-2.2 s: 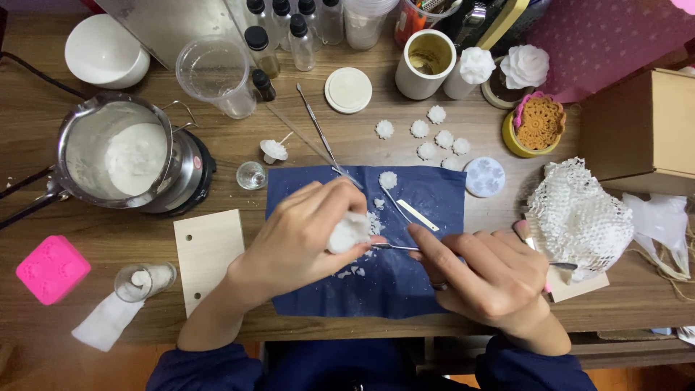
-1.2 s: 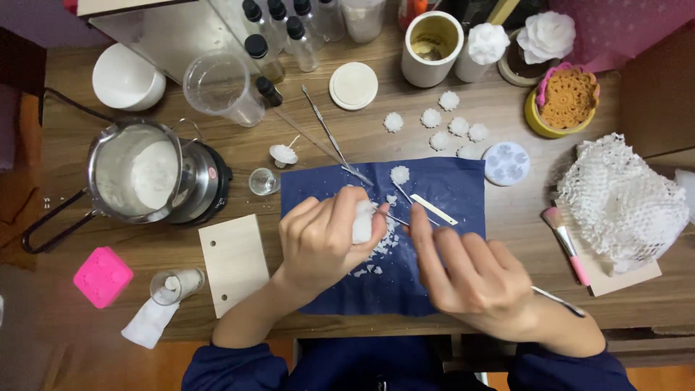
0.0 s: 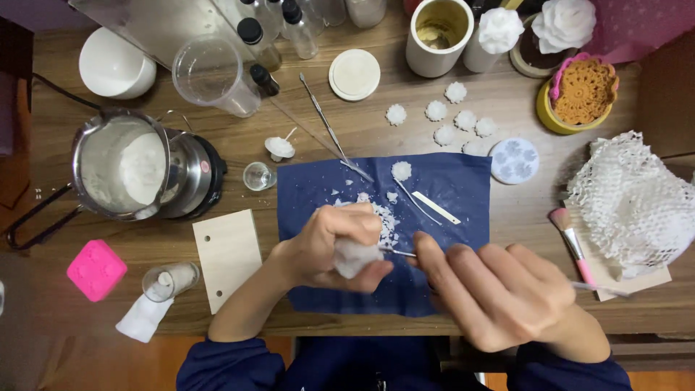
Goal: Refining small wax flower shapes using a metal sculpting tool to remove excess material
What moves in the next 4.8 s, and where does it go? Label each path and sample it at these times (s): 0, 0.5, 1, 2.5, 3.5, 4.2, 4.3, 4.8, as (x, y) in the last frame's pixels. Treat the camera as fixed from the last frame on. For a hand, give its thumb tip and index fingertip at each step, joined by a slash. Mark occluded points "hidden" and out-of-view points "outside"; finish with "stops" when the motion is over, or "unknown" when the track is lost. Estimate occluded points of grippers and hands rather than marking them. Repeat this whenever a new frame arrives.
white wax chunk: (355, 256) (359, 206) (354, 248) (339, 244) (355, 245) (364, 263) (361, 266) (359, 270)
metal sculpting tool: (500, 273) (484, 232) hidden hidden hidden hidden hidden hidden
left hand: (392, 269)/(355, 259) (346, 219)/(380, 181) (396, 296)/(392, 218) (383, 285)/(358, 229) (390, 271)/(375, 236) (401, 288)/(382, 250) (400, 287)/(380, 251) (394, 269)/(381, 258)
right hand: (417, 251)/(420, 230) (441, 237)/(401, 216) (410, 256)/(376, 239) (418, 270)/(377, 258) (405, 259)/(377, 228) (415, 262)/(381, 247) (410, 263)/(377, 251) (397, 270)/(372, 257)

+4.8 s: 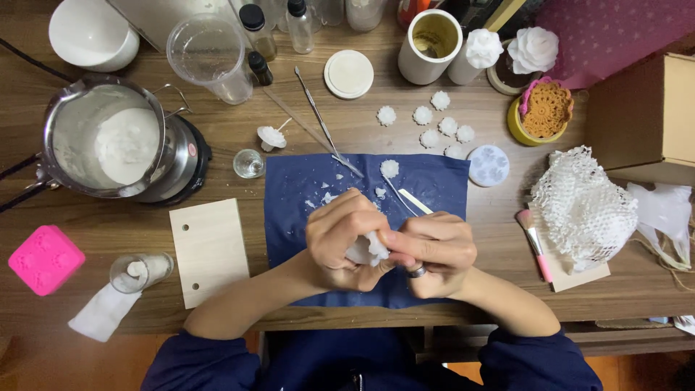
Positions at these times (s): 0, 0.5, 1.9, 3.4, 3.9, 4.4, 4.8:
white wax chunk: (368, 249) (372, 246) (379, 209) (387, 198) (378, 208) (377, 207) (377, 198)
left hand: (407, 244)/(393, 235) (408, 258)/(394, 230) (382, 219)/(392, 182) (404, 226)/(398, 186) (400, 230)/(389, 189) (390, 221)/(389, 193) (381, 210)/(389, 187)
right hand: (401, 251)/(377, 238) (394, 260)/(385, 233) (424, 235)/(401, 196) (415, 222)/(398, 183) (404, 224)/(383, 196) (398, 228)/(381, 207) (402, 221)/(383, 197)

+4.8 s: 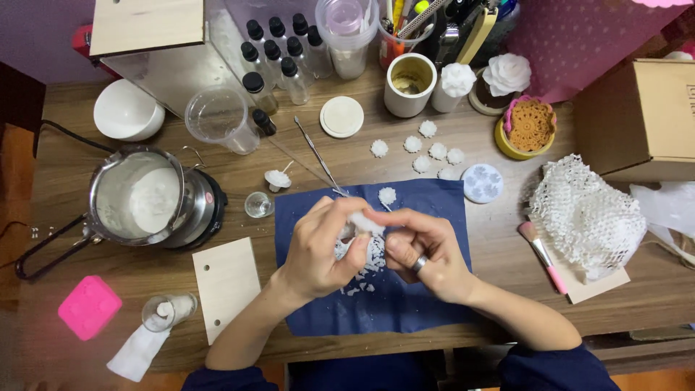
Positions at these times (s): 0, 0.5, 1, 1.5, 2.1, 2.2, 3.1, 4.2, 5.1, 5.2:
white wax chunk: (365, 223) (365, 209) (366, 212) (369, 219) (353, 222) (334, 212) (361, 212) (361, 228) (361, 241) (366, 241)
metal sculpting tool: hidden hidden hidden hidden hidden hidden (453, 273) (616, 169) (408, 329) (422, 330)
left hand: (365, 233)/(372, 212) (375, 225)/(359, 224) (364, 219)/(358, 236) (372, 231)/(367, 243) (377, 234)/(370, 192) (359, 222)/(342, 182) (370, 226)/(367, 201) (364, 238)/(368, 222) (390, 252)/(366, 227) (392, 259)/(370, 229)
right hand: (392, 242)/(372, 222) (387, 230)/(377, 206) (386, 228)/(369, 189) (387, 232)/(372, 207) (392, 243)/(371, 202) (416, 243)/(393, 201) (433, 282)/(413, 274) (580, 246)/(625, 154) (394, 337)/(394, 328) (398, 341)/(403, 333)

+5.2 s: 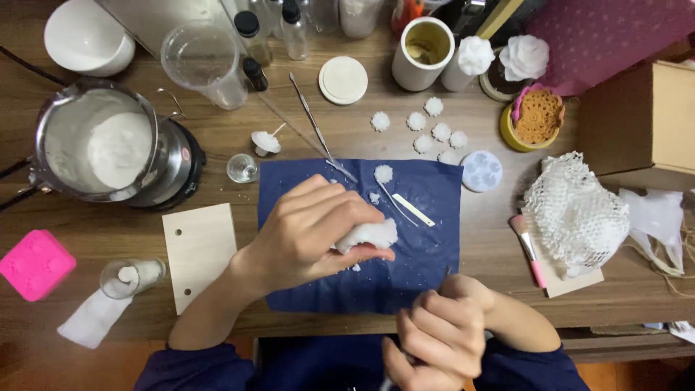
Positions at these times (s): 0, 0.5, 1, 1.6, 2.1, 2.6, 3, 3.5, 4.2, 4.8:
white wax chunk: (367, 235) (373, 239) (376, 230) (372, 230) (365, 214) (368, 229) (343, 211) (345, 210) (347, 204) hidden
metal sculpting tool: (417, 335) (574, 315) (486, 322) (471, 324) (495, 290) (430, 329) (430, 331) (501, 326) (452, 317) (452, 323)
left hand: (394, 257)/(374, 222) (404, 261)/(377, 224) (390, 248)/(384, 215) (363, 235)/(372, 214) (358, 226)/(366, 199) (365, 240)/(369, 224) (345, 232)/(347, 207) (340, 235)/(344, 210) (339, 236)/(335, 225) (338, 238)/(332, 229)
right hand: (391, 345)/(395, 336) (548, 278)/(571, 302) (490, 376)/(465, 318) (459, 390)/(456, 337) (511, 288)/(487, 295) (404, 350)/(379, 345) (384, 360)/(371, 354) (472, 325)/(435, 288) (419, 370)/(422, 338) (417, 307)/(455, 334)

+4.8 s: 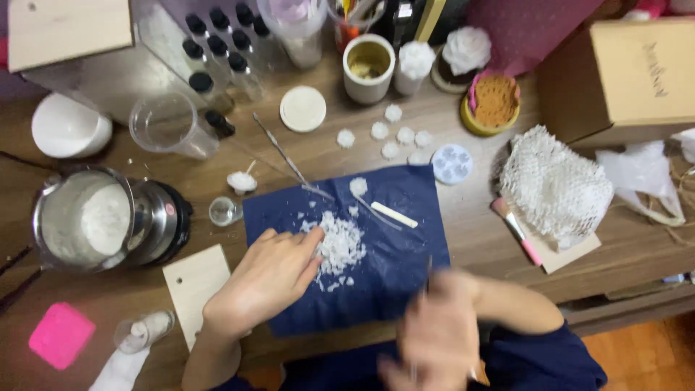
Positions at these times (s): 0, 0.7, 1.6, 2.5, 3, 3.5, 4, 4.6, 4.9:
white wax chunk: hidden hidden (279, 210) (262, 212) (267, 222) (265, 237) (272, 228) (315, 218) (329, 226)
metal sculpting tool: (420, 326) (463, 195) (358, 289) (464, 284) (582, 229) (534, 299) (439, 276) (345, 253) (358, 248)
left hand: (318, 259)/(312, 251) (316, 259)/(309, 251) (279, 221)/(289, 191) (272, 221)/(278, 209) (279, 230)/(279, 220) (270, 243)/(278, 235) (263, 234)/(291, 218) (303, 238)/(316, 204) (323, 234)/(336, 221)
right hand: (383, 317)/(427, 336) (475, 205)/(436, 214) (345, 296)/(329, 277) (432, 282)/(435, 268) (640, 225)/(670, 213) (569, 327)/(567, 325) (324, 338)/(339, 325) (328, 235)/(346, 216) (341, 227)/(340, 216)

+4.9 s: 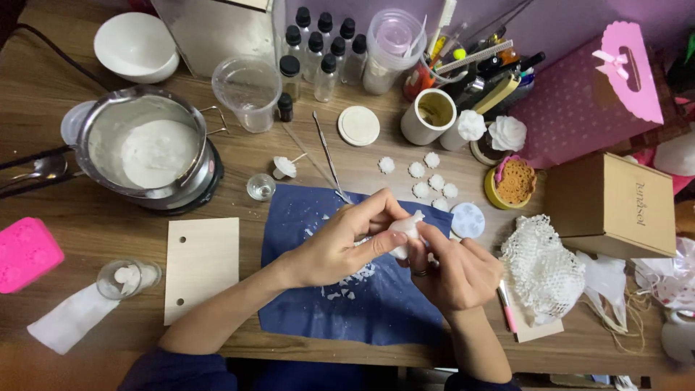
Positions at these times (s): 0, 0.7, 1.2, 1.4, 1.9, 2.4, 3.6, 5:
white wax chunk: (405, 230) (399, 224) (405, 233) (401, 234) (400, 212) (398, 223) (398, 222) (399, 228)
metal sculpting tool: (426, 258) (427, 256) (405, 285) (405, 295) (409, 244) (398, 244) (418, 243) (424, 247)
left hand: (404, 235)/(410, 228) (407, 233)/(404, 217) (400, 221)/(400, 233) (397, 213)/(395, 241) (407, 230)/(404, 207) (391, 229)/(406, 210) (413, 273)/(420, 197) (399, 248)/(398, 220)
right hand: (417, 234)/(415, 225) (412, 232)/(415, 229) (403, 242)/(398, 238) (402, 248)/(393, 243) (411, 230)/(412, 218) (394, 239)/(398, 237) (388, 240)/(393, 237) (383, 252)/(396, 257)

